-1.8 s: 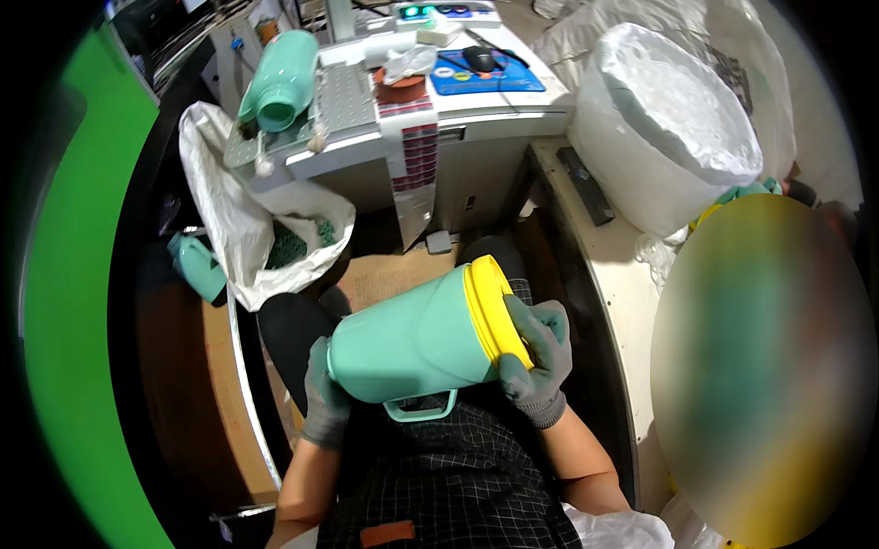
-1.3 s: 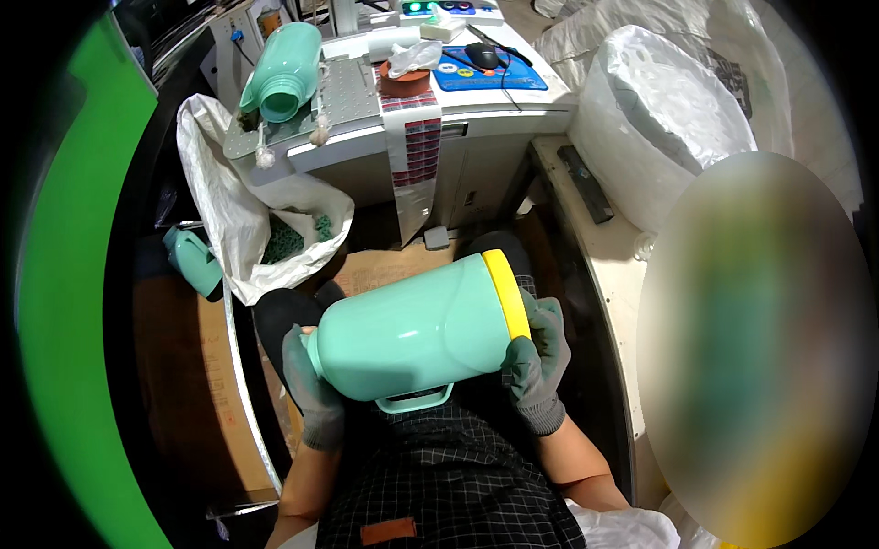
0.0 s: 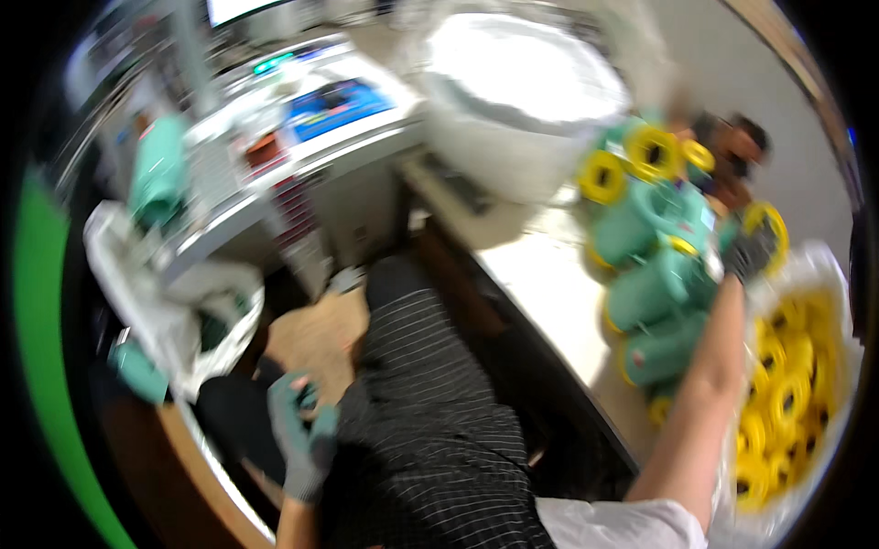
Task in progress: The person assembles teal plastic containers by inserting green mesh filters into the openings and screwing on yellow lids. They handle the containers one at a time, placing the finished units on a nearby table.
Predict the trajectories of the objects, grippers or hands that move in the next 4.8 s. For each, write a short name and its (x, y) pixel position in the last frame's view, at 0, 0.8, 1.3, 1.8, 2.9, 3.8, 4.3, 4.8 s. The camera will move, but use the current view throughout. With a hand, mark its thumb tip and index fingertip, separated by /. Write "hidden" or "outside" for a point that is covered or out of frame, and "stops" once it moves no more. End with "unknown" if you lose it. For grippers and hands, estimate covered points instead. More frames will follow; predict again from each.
teal plastic container: (735, 236) hidden hidden hidden (720, 265) stops
yellow lid: (766, 237) hidden hidden hidden (734, 242) stops
teal plastic container: (139, 371) (139, 371) (141, 371) (171, 440) (333, 409) (289, 451) (274, 443) (266, 439)
small green plastic insert: hidden hidden hidden hidden (368, 405) (405, 458) (401, 428) hidden
left hand: (319, 405)/(304, 379) (208, 394)/(191, 388) (162, 353)/(147, 365) (185, 427)/(178, 436) (400, 418)/(357, 356) (383, 477)/(348, 405) (385, 462)/(346, 393) (356, 473)/(320, 404)
right hand: (744, 216)/(761, 214) (414, 303)/(398, 280) (398, 304)/(399, 277) (381, 307)/(377, 281) (419, 388)/(404, 374) (416, 457)/(400, 446) (394, 449)/(397, 423) (469, 375)/(473, 359)

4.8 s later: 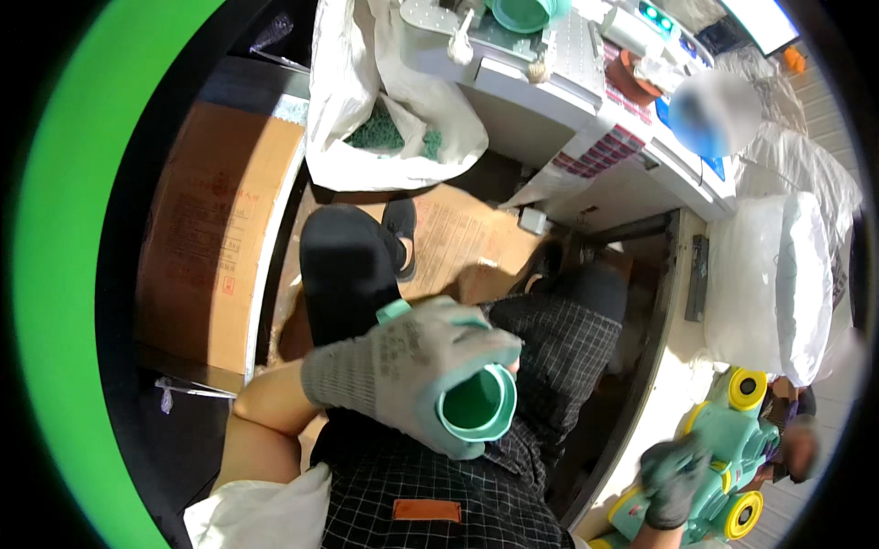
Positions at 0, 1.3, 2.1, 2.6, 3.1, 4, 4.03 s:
teal plastic container: (460, 384) (526, 429) (563, 430) (540, 423) (511, 390) (562, 478) (556, 470)
white plastic ring: hidden (666, 398) (552, 377) (527, 377) hidden hidden hidden
left hand: (485, 457)/(526, 379) (473, 430)/(536, 369) (502, 427)/(553, 403) (491, 433)/(504, 405) (505, 392)/(520, 358) (540, 398)/(574, 356) (545, 397)/(585, 345)
right hand: (631, 455)/(643, 446) (666, 397)/(669, 396) (560, 401)/(581, 350) (496, 439)/(519, 412) (448, 410)/(466, 379) (491, 449)/(534, 434) (501, 456)/(545, 436)

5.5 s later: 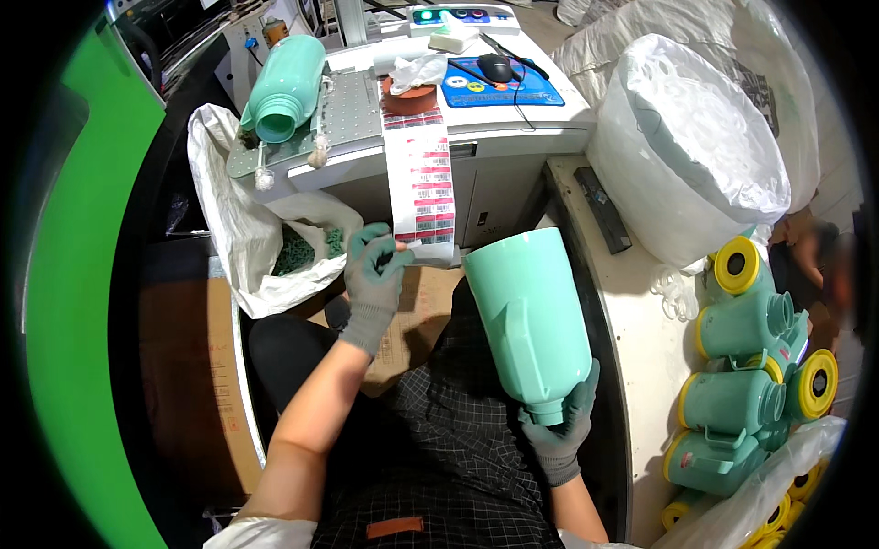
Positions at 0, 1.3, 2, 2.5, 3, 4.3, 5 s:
teal plastic container: (529, 318) (531, 244) (304, 82) (281, 82) stops
teal plastic container: (286, 86) (304, 72) (296, 406) (283, 398) (345, 410) (397, 423) (406, 366)
red and white barcode sticker: (408, 246) (519, 186) hidden hidden hidden hidden hidden
left hand: (408, 249)/(401, 243) (308, 143)/(321, 114) (349, 405)/(324, 347) (347, 405)/(324, 349) (336, 404)/(326, 346) (366, 381)/(361, 319) (317, 376)/(308, 343)
right hand: (522, 408)/(583, 376) (527, 359)/(592, 307) (352, 153)/(298, 111) (303, 127)/(267, 115) (302, 181)/(277, 159) unknown

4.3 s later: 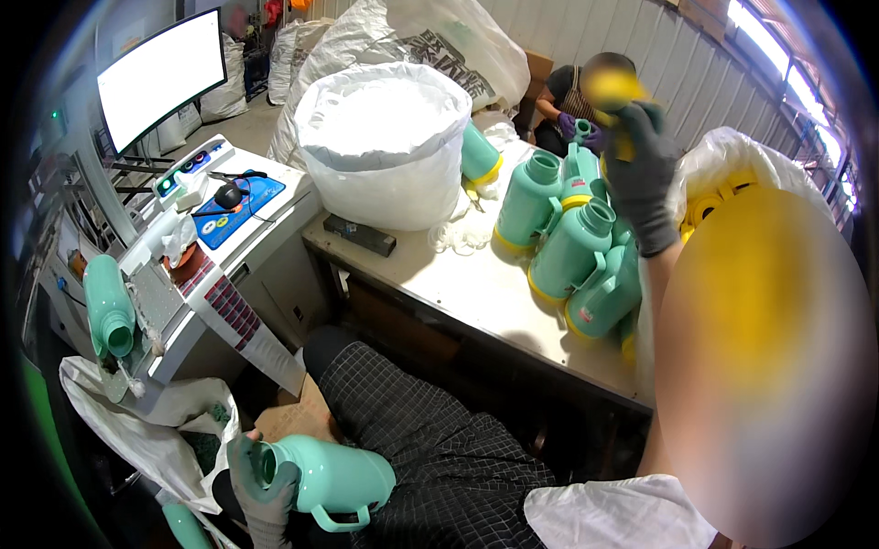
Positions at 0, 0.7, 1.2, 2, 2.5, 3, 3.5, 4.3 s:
teal plastic container: (330, 478) (315, 448) (327, 454) (315, 446) (332, 445) (484, 155) (531, 133) hidden
yellow lid: (618, 103) (373, 360) (340, 389) (360, 368) (359, 364) (463, 210) (493, 136) hidden
teal plastic container: (527, 202) (527, 202) (527, 202) (527, 202) (527, 202) (527, 202) (527, 202) (506, 192)
left hand: (292, 472)/(253, 436) (273, 504)/(250, 490) (283, 498)/(294, 485) (247, 513)/(257, 502) (321, 524)/(255, 491) (338, 471)/(307, 435) (372, 452)/(349, 429) (389, 459)/(366, 435)
right hand: (606, 126)/(609, 109) (371, 396)/(366, 358) (365, 423)/(339, 380) (380, 369)/(365, 363) (382, 362)/(366, 377) (497, 193)/(480, 184) (503, 144)/(488, 137) (474, 242)/(504, 230)

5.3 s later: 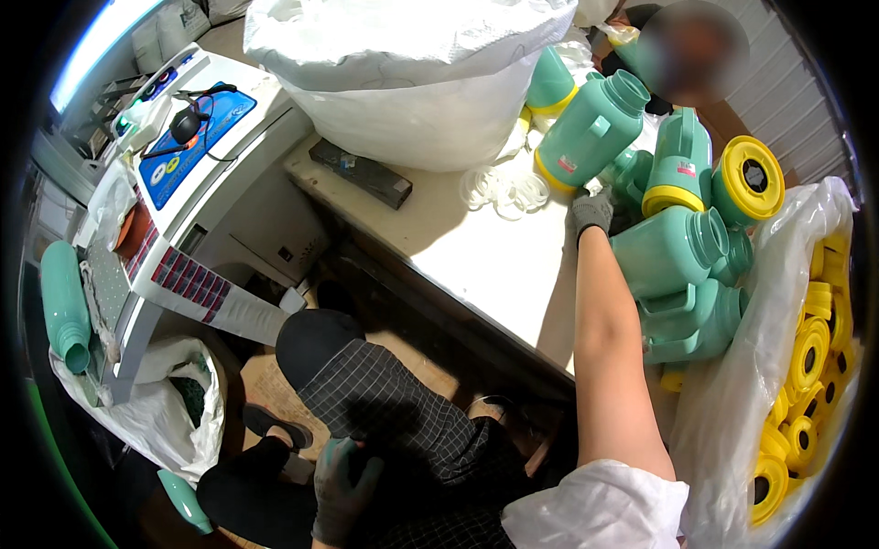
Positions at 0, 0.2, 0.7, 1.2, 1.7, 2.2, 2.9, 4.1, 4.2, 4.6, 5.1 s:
teal plastic container: (589, 130) (589, 130) (589, 130) (589, 130) (589, 130) (591, 114) (631, 69) (641, 116) stops
bunch of white plastic rings: (593, 188) (599, 193) (562, 205) (498, 183) (503, 186) (503, 186) (503, 186) (503, 186) (503, 186) (478, 186) (487, 198)
left hand: (374, 463)/(360, 450) (374, 455)/(360, 449) (372, 454)/(370, 451) (368, 450)/(352, 445) (369, 448)/(353, 444) (367, 442)/(353, 443) (387, 442)/(371, 446) (371, 439)/(360, 450) (369, 439)/(358, 451) (375, 438)/(362, 445) (385, 436)/(366, 442)
right hand: (584, 189)/(604, 188) (586, 194)/(601, 191) (550, 206)/(559, 204) (474, 195)/(496, 162) (517, 174)/(537, 168) (547, 130)/(564, 130) (619, 93)/(633, 88) (525, 134)/(530, 127) (514, 135)/(516, 126) (486, 178)/(496, 151) (503, 187)/(504, 169)

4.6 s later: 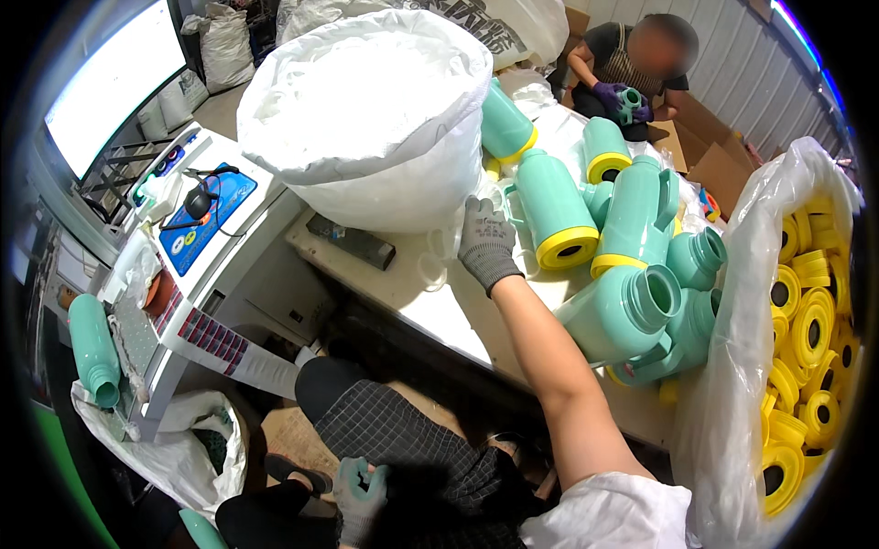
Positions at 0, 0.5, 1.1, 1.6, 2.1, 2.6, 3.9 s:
teal plastic container: (200, 530) (200, 530) (200, 530) (200, 530) (200, 530) (200, 530) outside
teal plastic container: (617, 313) (617, 313) (617, 313) (601, 334) (591, 141) (591, 157) (591, 157)
bunch of white plastic rings: (456, 240) (464, 249) (485, 250) stops
left hand: (382, 470)/(370, 476) (391, 467)/(374, 473) (386, 470)/(370, 470) (388, 470)/(372, 466) (402, 473)/(381, 460) (237, 517)/(226, 522) outside
right hand: (465, 231)/(472, 205) (478, 237)/(479, 221) (468, 314)/(470, 292) (628, 299)/(661, 264) (590, 175)/(594, 148) (380, 391)/(364, 366) (334, 463)/(303, 445)

